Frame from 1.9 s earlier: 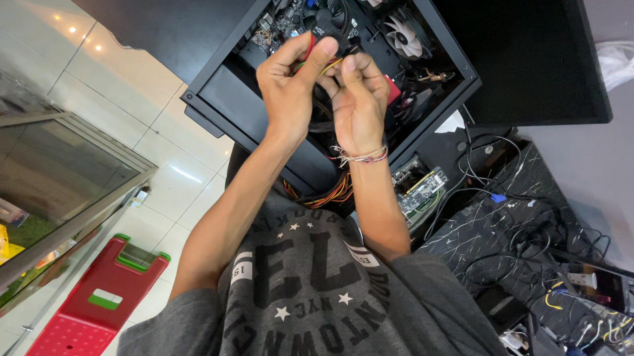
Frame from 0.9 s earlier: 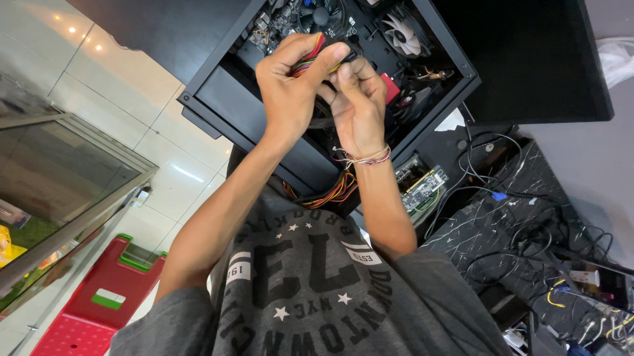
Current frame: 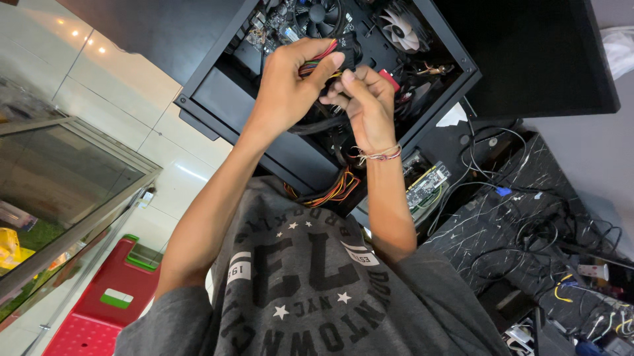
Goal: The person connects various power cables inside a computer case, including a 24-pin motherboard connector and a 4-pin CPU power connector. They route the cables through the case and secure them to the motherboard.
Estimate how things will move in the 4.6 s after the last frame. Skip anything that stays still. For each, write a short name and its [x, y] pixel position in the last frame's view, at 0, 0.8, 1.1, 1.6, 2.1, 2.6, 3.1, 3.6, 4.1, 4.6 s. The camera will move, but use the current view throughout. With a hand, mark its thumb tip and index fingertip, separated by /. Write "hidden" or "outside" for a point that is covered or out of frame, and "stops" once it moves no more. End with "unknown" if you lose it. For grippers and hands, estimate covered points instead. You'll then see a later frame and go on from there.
black sleeved 24-pin power cable with coloured wires: [325, 57] [335, 58] [336, 57] [341, 65] [342, 71] [340, 74] [343, 74] [350, 71] [340, 54] [336, 55]
left hand: [338, 55]/[335, 66] [344, 56]/[333, 73] [342, 54]/[327, 69] [342, 65]/[328, 78] [340, 73]/[324, 79] [338, 77]/[332, 83] [336, 83]/[346, 59] [331, 79]/[340, 69] [325, 65]/[325, 31] [316, 62]/[316, 51]
right hand: [345, 76]/[345, 87] [337, 83]/[352, 94] [333, 84]/[356, 67] [331, 88]/[349, 50] [332, 89]/[347, 64] [327, 92]/[341, 69] [331, 85]/[350, 61] [341, 80]/[355, 77] [341, 75]/[352, 58] [328, 72]/[345, 59]

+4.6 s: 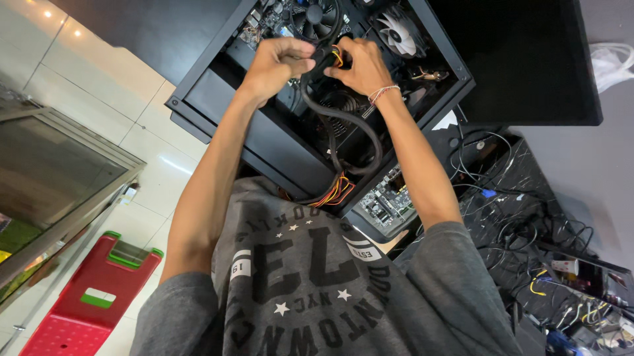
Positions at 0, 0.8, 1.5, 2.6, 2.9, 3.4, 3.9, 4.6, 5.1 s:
black sleeved 24-pin power cable with coloured wires: [333, 57] [331, 68] [326, 65] [325, 64] [325, 71] [333, 65] [340, 82] [336, 84] [333, 82]
left hand: [313, 64]/[313, 52] [289, 73]/[299, 71] [304, 80]/[301, 78] [323, 67]/[298, 78] [317, 78]/[311, 85] [327, 75]/[327, 75] [334, 81]/[324, 75] [328, 85]/[326, 83] [322, 81]/[323, 80]
right hand: [325, 73]/[342, 61] [321, 80]/[333, 62] [322, 73]/[330, 60] [344, 53]/[332, 54] [333, 78]/[329, 60] [330, 82]/[331, 52] [338, 68]/[343, 64] [332, 67]/[341, 68] [330, 63]/[335, 68]

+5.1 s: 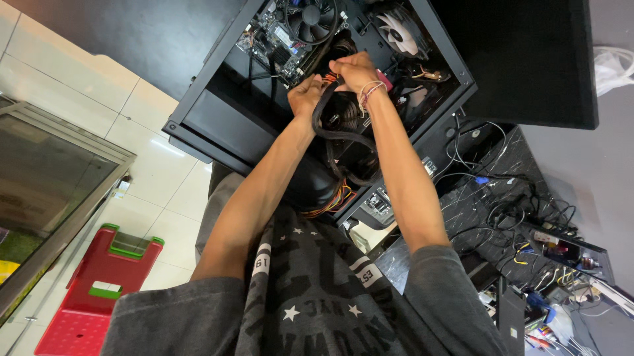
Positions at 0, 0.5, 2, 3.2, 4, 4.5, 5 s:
black sleeved 24-pin power cable with coloured wires: [331, 78] [323, 80] [314, 75] [317, 74] [313, 74] [313, 73] [315, 68]
left hand: [318, 77]/[319, 74] [310, 85]/[313, 83] [302, 74]/[314, 92] [319, 83]/[313, 93] [314, 86]/[300, 89] [308, 90]/[299, 90] [309, 80]/[303, 80]
right hand: [328, 62]/[333, 65] [321, 62]/[325, 63] [323, 56]/[321, 65] [324, 55]/[334, 65] [322, 51]/[326, 69] [327, 54]/[323, 61] [322, 80]/[321, 60]

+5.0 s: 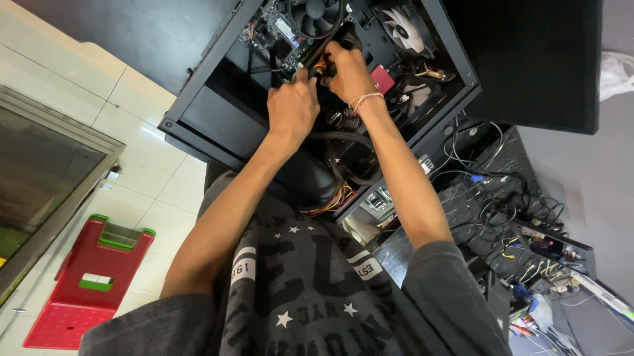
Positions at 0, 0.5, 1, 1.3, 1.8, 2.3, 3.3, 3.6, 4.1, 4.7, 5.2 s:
black sleeved 24-pin power cable with coloured wires: [319, 67] [332, 71] [323, 53] [315, 56] [291, 85] [301, 78] [300, 73] [297, 73] [296, 81] [299, 81] [299, 76]
left hand: [312, 80]/[306, 79] [318, 75]/[321, 106] [323, 60]/[329, 45] [315, 64]/[329, 51] [300, 71]/[301, 60] [295, 81]/[301, 68] [302, 77]/[307, 65] [295, 77]/[284, 73] [300, 72]/[300, 66] [294, 72]/[298, 71] [298, 66]/[299, 67]
right hand: [326, 79]/[324, 59] [332, 79]/[329, 57] [329, 79]/[353, 46] [342, 85]/[348, 61] [377, 73]/[368, 58] [326, 68]/[321, 74] [330, 61]/[315, 73] [334, 57]/[319, 72] [333, 60]/[316, 78] [332, 59]/[319, 75] [336, 55]/[326, 57]

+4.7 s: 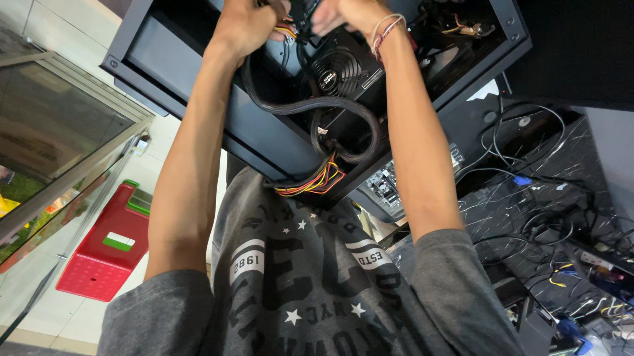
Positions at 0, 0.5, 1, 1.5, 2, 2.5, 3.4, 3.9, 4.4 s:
black sleeved 24-pin power cable with coloured wires: [285, 26] [285, 18] [286, 18] [286, 19] [301, 2] [312, 10] [306, 4] [312, 16] [308, 11]
left hand: [278, 13]/[283, 12] [281, 5]/[285, 7] [280, 3]/[283, 6] [276, 11]/[282, 16] [304, 15]/[292, 7] [304, 31]/[307, 23] [320, 23]/[312, 11] outside/[288, 11] outside/[296, 23]
right hand: [332, 2]/[316, 24] outside/[330, 4] [332, 24]/[317, 10] [330, 17]/[317, 14] [335, 16]/[329, 9] [341, 15]/[354, 18] [334, 23]/[336, 24] [328, 36]/[324, 21] [328, 28]/[323, 14]

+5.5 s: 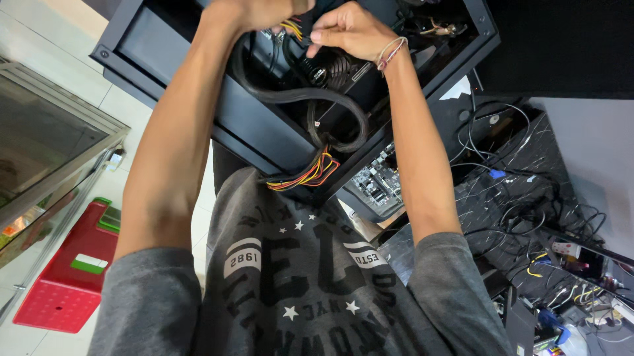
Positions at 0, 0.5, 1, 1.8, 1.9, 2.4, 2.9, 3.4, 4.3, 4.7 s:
black sleeved 24-pin power cable with coloured wires: [291, 27] [299, 19] [308, 12] [307, 12] [305, 11] [308, 13] [307, 9] [308, 3] [296, 4] [305, 4]
right hand: [309, 37]/[310, 53] [313, 49]/[312, 20] [313, 24]/[314, 15] [311, 39]/[308, 23] [312, 39]/[308, 23] [316, 38]/[312, 27] [315, 37]/[309, 24] [310, 43]/[313, 33] [313, 30]/[315, 18] [316, 23]/[319, 12]

